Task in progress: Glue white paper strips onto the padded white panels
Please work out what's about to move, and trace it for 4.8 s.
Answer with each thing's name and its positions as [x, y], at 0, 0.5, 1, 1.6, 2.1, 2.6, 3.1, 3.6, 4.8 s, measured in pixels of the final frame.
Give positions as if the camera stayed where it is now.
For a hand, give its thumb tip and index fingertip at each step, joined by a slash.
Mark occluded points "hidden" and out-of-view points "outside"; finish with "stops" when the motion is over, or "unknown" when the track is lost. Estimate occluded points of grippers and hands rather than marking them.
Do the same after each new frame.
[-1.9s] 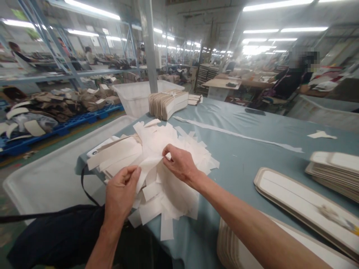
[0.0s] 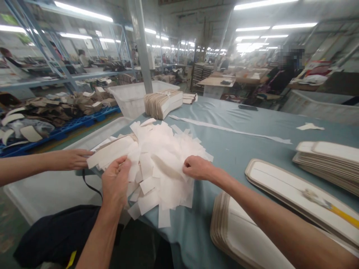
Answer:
white paper strip: [135, 153] [134, 133] [132, 104] [214, 214] outside outside [300, 268] [286, 257] [285, 250]
right hand: [187, 170]/[186, 174] [179, 180]/[178, 178] [176, 161]/[182, 160] [185, 165]/[190, 181] [241, 212]/[259, 249] [295, 247]/outside [259, 221]/[269, 234] [253, 215]/[271, 236] [246, 213]/[265, 225]

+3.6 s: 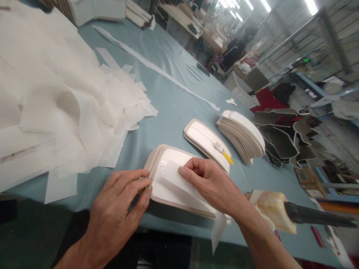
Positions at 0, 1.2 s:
left hand: [146, 187]/[151, 182] [145, 178]/[149, 170]
right hand: [177, 169]/[186, 182] [171, 166]/[184, 175]

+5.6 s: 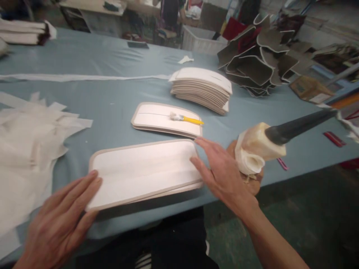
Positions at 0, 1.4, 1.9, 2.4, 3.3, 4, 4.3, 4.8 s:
yellow-handled glue brush: [187, 119] [187, 119] [187, 119] [187, 119] [181, 121] [190, 109] [188, 110] [184, 111]
left hand: [90, 210]/[96, 184] [100, 209]/[99, 179] [72, 202]/[84, 180] unknown
right hand: [188, 158]/[190, 144] [165, 188]/[175, 158] [177, 179]/[180, 156] [198, 122]/[195, 115] [190, 123]/[190, 122] [188, 115]/[192, 124] [187, 115]/[191, 125] [184, 117]/[187, 126]

